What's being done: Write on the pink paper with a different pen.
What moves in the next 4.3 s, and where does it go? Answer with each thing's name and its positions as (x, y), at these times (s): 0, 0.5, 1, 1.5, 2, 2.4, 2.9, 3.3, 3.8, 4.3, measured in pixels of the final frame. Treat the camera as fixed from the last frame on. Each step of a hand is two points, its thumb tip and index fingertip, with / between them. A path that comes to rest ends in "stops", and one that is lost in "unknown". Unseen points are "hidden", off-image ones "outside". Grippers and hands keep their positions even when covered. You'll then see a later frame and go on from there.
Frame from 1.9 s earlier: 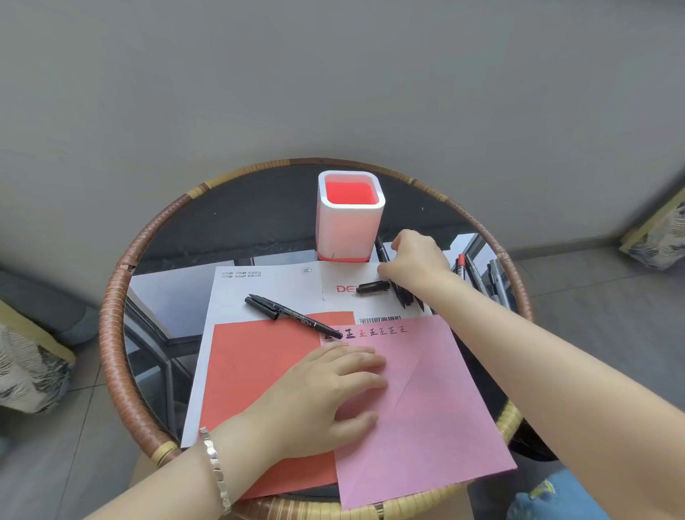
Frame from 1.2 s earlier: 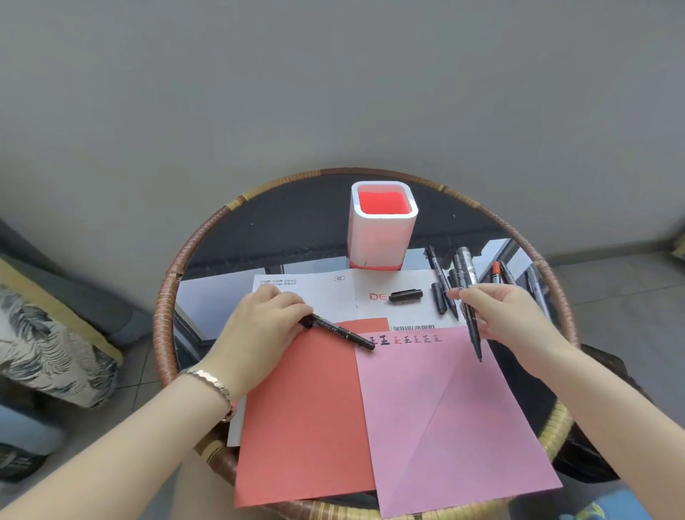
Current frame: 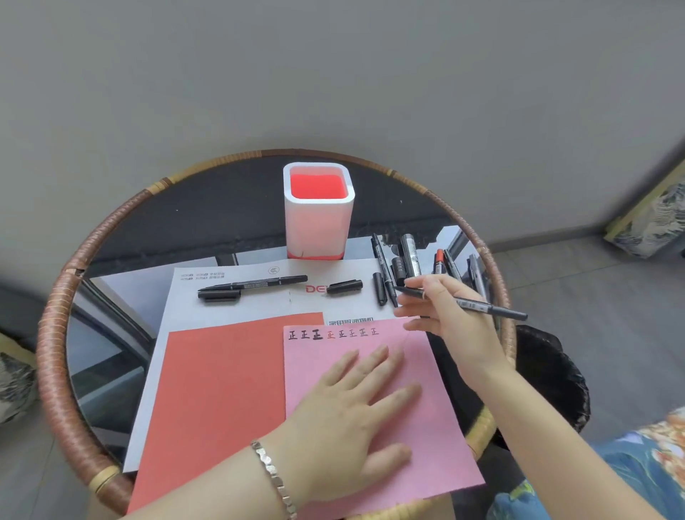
slim black marker with white lettering: (462, 303) (441, 311) (437, 304) (436, 308) (434, 307) (437, 307) (435, 307) (435, 307) (436, 308) (455, 304)
left hand: (404, 449)/(406, 388) (402, 445)/(404, 383) (388, 444)/(392, 389) (388, 444)/(393, 388) (388, 446)/(393, 389) (389, 445)/(393, 389) (389, 445)/(393, 389) (388, 446)/(393, 389) (389, 445)/(394, 389) (381, 434)/(382, 391)
right hand: (419, 276)/(400, 285) (388, 285)/(398, 320) (392, 289)/(398, 319) (395, 301)/(401, 325) (393, 301)/(401, 327) (397, 301)/(404, 325) (396, 304)/(402, 326) (393, 303)/(401, 327) (397, 307)/(404, 329) (397, 274)/(413, 286)

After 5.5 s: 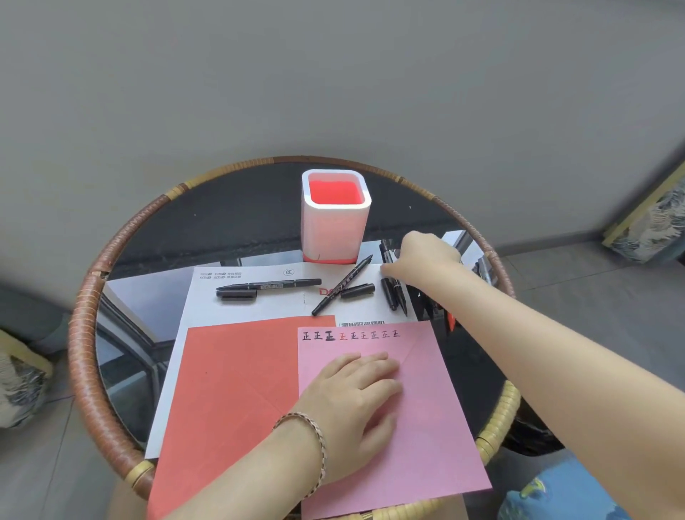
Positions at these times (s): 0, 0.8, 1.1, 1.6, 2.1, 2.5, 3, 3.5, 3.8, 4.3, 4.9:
slim black marker with barcode: (395, 279) (481, 299) (474, 311) (468, 315) (465, 314) (470, 314) (468, 315) (469, 315) (467, 315) (469, 314) (446, 269)
left hand: (389, 415)/(400, 391) (402, 421)/(403, 392) stops
right hand: (392, 265)/(409, 264) (440, 279)/(432, 291) (425, 302)/(438, 323) (422, 306)/(436, 326) (418, 307)/(433, 326) (423, 307)/(437, 325) (421, 313)/(437, 329) (422, 310)/(437, 327) (421, 312)/(438, 329) (427, 316)/(441, 330) (425, 252)/(418, 238)

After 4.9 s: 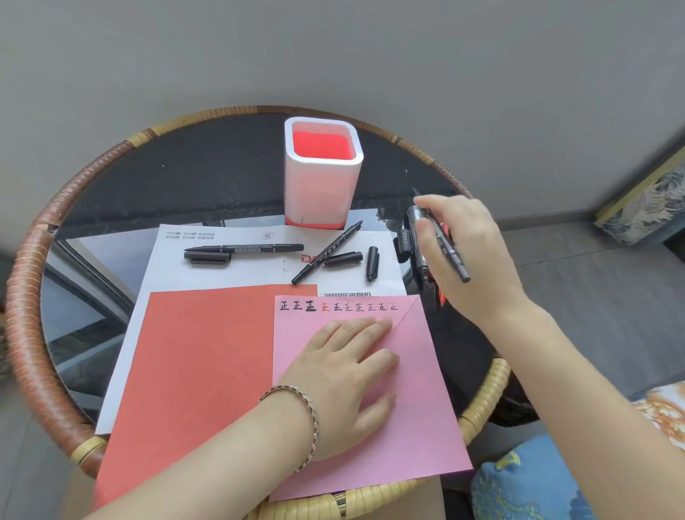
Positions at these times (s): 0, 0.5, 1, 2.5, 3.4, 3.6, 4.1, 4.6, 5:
slim black marker with barcode: (443, 238) (385, 247) stops
thick silver and black marker: (418, 244) (416, 238) (414, 233) (475, 295) (475, 294) (475, 294) stops
left hand: (387, 395)/(384, 370) (388, 395)/(386, 369) (389, 395)/(387, 368) (404, 390)/(401, 359) stops
right hand: (420, 218)/(413, 202) (413, 224)/(390, 211) (410, 226)/(422, 209) (427, 278)/(438, 301) (430, 279)/(438, 300) (429, 283)/(443, 305) (432, 285)/(443, 305) (429, 286)/(442, 306) (434, 287)/(449, 307)

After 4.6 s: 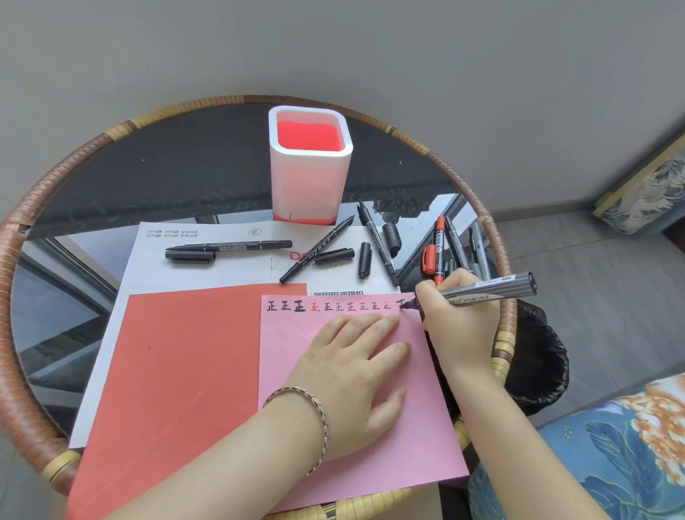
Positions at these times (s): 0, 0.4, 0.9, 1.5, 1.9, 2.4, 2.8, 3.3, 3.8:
thick silver and black marker: (474, 292) (477, 292) (507, 291) (412, 254) (411, 248) stops
red twin-tip marker: (440, 251) (440, 251) (440, 251) (440, 251) (440, 251) (445, 244) (530, 261) (364, 307) (320, 307)
left hand: (397, 389)/(394, 358) (397, 390)/(395, 357) (395, 389)/(394, 357) (395, 391)/(397, 358) (396, 391)/(397, 358) (395, 391)/(395, 359) (391, 388)/(384, 371) (282, 429)/(285, 380) (295, 431)/(288, 380)
right hand: (423, 283)/(437, 304) (429, 284)/(444, 305) (446, 249)/(472, 257) (437, 227)/(393, 214) (456, 220)/(439, 206) (447, 223)/(441, 230) (492, 219)/(501, 242) (321, 252)/(316, 268) (297, 279)/(310, 316)

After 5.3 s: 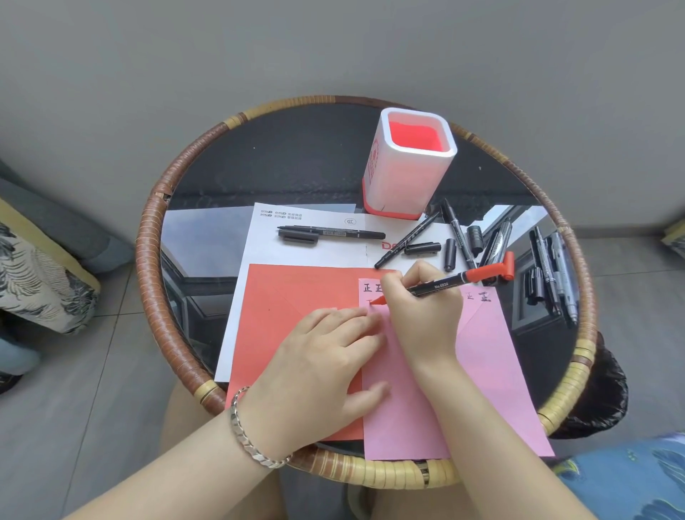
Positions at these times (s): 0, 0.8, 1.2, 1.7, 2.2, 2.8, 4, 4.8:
red twin-tip marker: (439, 285) (438, 285) (435, 286) (459, 284) (561, 286) (527, 276) stops
black twin-tip marker: (546, 269) (546, 269) (546, 269) (546, 269) (546, 269) (546, 269) (512, 276) (461, 288)
left hand: (386, 385)/(379, 348) (387, 386)/(377, 352) (387, 386)/(379, 351) (390, 380)/(375, 349) (404, 372)/(381, 337) (399, 367)/(382, 334) (401, 370)/(385, 336) (398, 371)/(381, 342)
right hand: (391, 274)/(410, 300) (390, 275)/(409, 301) (388, 277)/(409, 302) (405, 258)/(415, 287) (532, 271)/(537, 265) (579, 258)/(567, 249) (463, 249)/(458, 256) (411, 275)/(427, 300)

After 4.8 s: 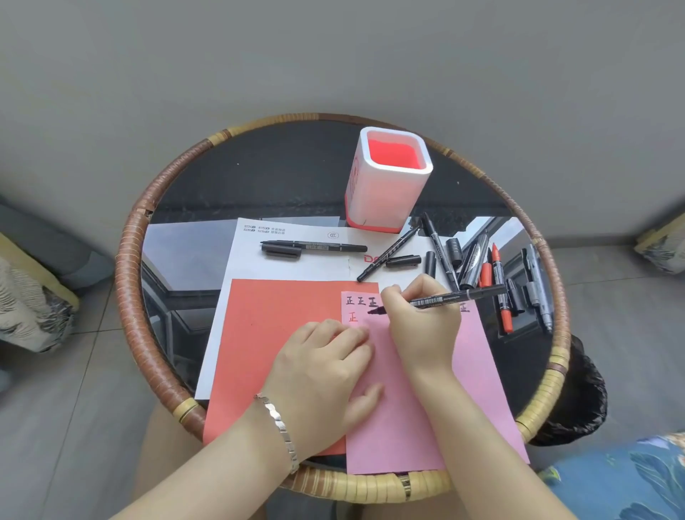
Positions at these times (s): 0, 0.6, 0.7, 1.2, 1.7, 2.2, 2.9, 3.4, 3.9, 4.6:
black twin-tip marker: (439, 299) (428, 299) (427, 299) (430, 299) (432, 300) (430, 299) (445, 300) (502, 301) (519, 299) (519, 299)
left hand: (379, 382)/(363, 354) (379, 381)/(362, 355) (379, 381)/(362, 355) (378, 381)/(361, 356) (378, 380)/(361, 355) (378, 380)/(361, 357) (379, 379)/(362, 356) (395, 389)/(384, 361) (395, 379)/(386, 357) (397, 380)/(387, 357)
right hand: (391, 287)/(406, 311) (383, 287)/(398, 311) (383, 287)/(398, 311) (383, 292)/(400, 312) (386, 294)/(405, 313) (383, 295)/(402, 314) (396, 278)/(408, 300) (475, 280)/(469, 264) (549, 294)/(525, 277) (538, 291)/(546, 272)

